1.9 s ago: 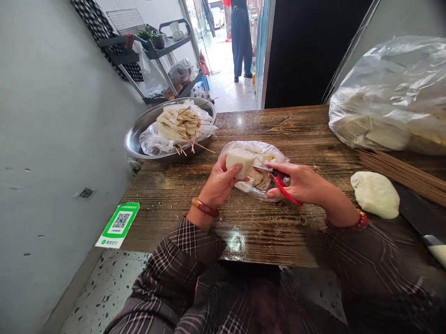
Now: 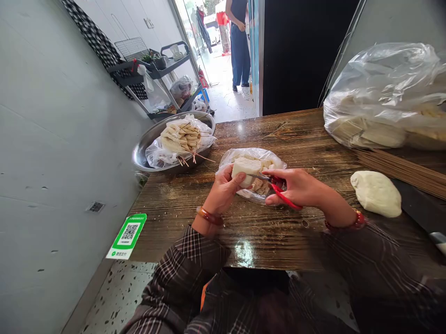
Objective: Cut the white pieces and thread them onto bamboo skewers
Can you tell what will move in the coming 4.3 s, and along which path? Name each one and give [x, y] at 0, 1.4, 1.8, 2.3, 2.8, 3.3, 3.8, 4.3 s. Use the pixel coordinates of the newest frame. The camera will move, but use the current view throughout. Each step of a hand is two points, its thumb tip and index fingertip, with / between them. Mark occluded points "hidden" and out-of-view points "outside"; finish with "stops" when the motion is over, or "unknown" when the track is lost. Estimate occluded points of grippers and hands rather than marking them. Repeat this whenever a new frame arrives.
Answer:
white bun piece: [245, 171] [250, 176] [251, 177] [251, 179] [247, 178] [243, 176] [242, 175] [229, 168]
left hand: [246, 174]/[248, 165] [249, 176]/[253, 168] [252, 180]/[254, 170] [253, 180]/[254, 172] [251, 180]/[248, 170] [249, 177]/[247, 167] [246, 177]/[244, 167] [230, 163]/[230, 160]
right hand: [263, 201]/[260, 175] [263, 200]/[264, 186] [265, 198]/[264, 164] [266, 193]/[267, 157] [263, 190]/[263, 158] [264, 189]/[261, 160] [258, 182]/[255, 162] [271, 189]/[269, 168]

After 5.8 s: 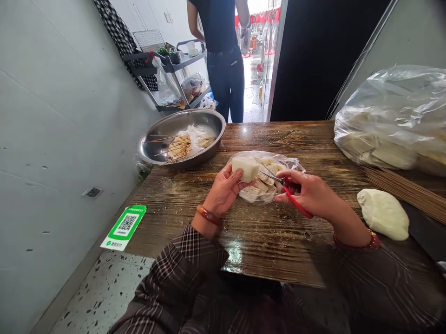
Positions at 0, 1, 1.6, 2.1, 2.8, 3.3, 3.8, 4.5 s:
white bun piece: [245, 168] [252, 171] [251, 169] [253, 169] [249, 172] [248, 172] [254, 174] [252, 174]
left hand: [245, 171]/[245, 161] [253, 175]/[253, 165] [250, 172]/[251, 162] [254, 173]/[253, 164] [251, 174]/[253, 165] [247, 172]/[252, 165] [255, 177]/[258, 170] [247, 172]/[254, 167]
right hand: [274, 197]/[275, 180] [273, 209]/[271, 186] [265, 205]/[271, 188] [268, 207]/[274, 190] [269, 198]/[276, 195] [271, 205]/[268, 184] [267, 206]/[265, 181] [269, 198]/[267, 181]

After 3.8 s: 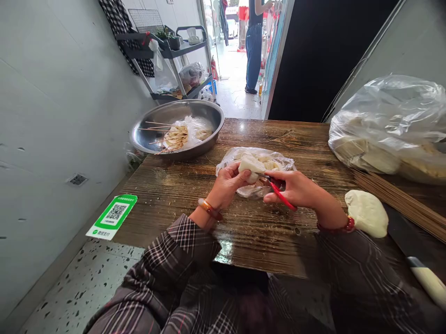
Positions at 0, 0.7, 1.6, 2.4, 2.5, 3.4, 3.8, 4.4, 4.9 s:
white bun piece: [251, 169] [248, 169] [250, 171] [250, 171] [250, 171] [246, 169] [242, 165] [228, 152] [240, 160]
left hand: [252, 172]/[254, 166] [244, 167]/[251, 163] [251, 172]/[254, 168] [252, 176]/[251, 170] [252, 176]/[252, 171] [248, 170]/[250, 164] [240, 163]/[245, 158] [226, 154]/[228, 151] [241, 164]/[241, 157]
right hand: [261, 201]/[260, 177] [263, 194]/[263, 178] [263, 193]/[262, 181] [258, 197]/[269, 194] [259, 196]/[267, 192] [254, 181]/[260, 180] [262, 184]/[266, 174] [265, 192]/[266, 180] [266, 194]/[265, 177]

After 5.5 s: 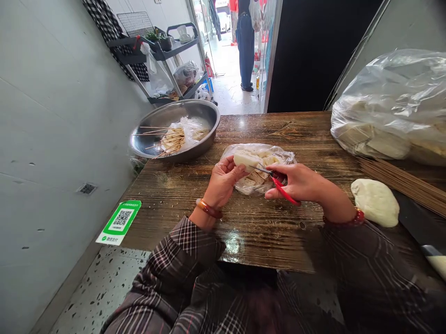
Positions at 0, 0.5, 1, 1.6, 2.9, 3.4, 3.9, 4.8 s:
left hand: [247, 166]/[243, 158] [247, 166]/[244, 158] [242, 165]/[244, 158] [247, 171]/[249, 163] [248, 173]/[250, 170] [248, 171]/[251, 170] [247, 170]/[249, 169] [236, 160]/[233, 156]
right hand: [265, 196]/[263, 175] [261, 193]/[263, 178] [264, 189]/[266, 183] [261, 195]/[259, 173] [261, 191]/[266, 186] [260, 188]/[270, 184] [262, 184]/[261, 176] unknown

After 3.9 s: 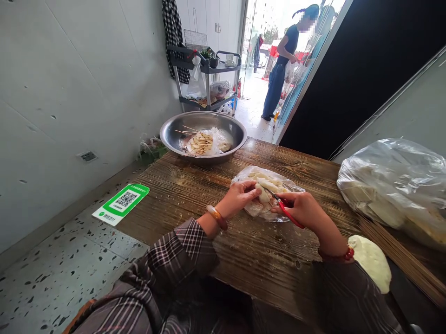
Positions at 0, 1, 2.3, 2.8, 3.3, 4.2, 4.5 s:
red-handled scissors: [280, 201] hidden [336, 185] [322, 188] [335, 189] [328, 191] [350, 195]
whole white flat bun: [371, 262] [371, 262] [371, 262] [371, 262] [371, 262] [420, 248] [373, 209]
small plastic bag of cut white pieces: [267, 192] [268, 191] [284, 195] [282, 190] [288, 190] stops
left hand: [266, 192]/[264, 191] [257, 180]/[252, 175] [275, 182]/[278, 178] [270, 167]/[272, 154] [393, 259]/[371, 243] [445, 274]/[407, 228] [418, 231]/[381, 207]

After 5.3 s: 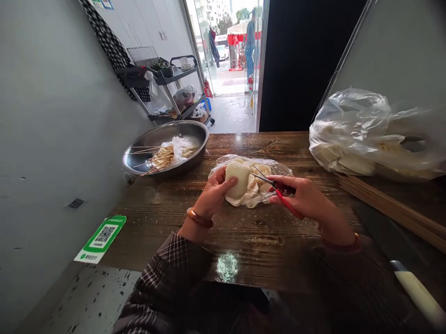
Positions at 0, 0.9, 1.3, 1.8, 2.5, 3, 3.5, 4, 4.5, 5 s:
red-handled scissors: [275, 186] [269, 192] [269, 192] [270, 193] [261, 188] [260, 187] [269, 183] [269, 187] stops
whole white flat bun: [237, 179] [245, 185] [244, 186] [244, 186] [240, 187] [243, 190] [237, 187] [236, 184] [242, 185] [241, 185]
left hand: [238, 178]/[239, 168] [250, 185]/[247, 176] [248, 184]/[247, 175] [246, 182]/[249, 176] [243, 182]/[244, 178] [249, 186]/[248, 185] [230, 172]/[239, 176] [238, 180]/[240, 172] [245, 185]/[243, 174] [246, 186]/[244, 176]
right hand: [267, 201]/[264, 181] [261, 211]/[255, 186] [261, 203]/[258, 192] [261, 209]/[257, 187] [255, 200]/[256, 192] [252, 198]/[260, 197] [259, 193]/[260, 188] [261, 206]/[259, 185] [260, 212]/[256, 185] [260, 204]/[260, 196]

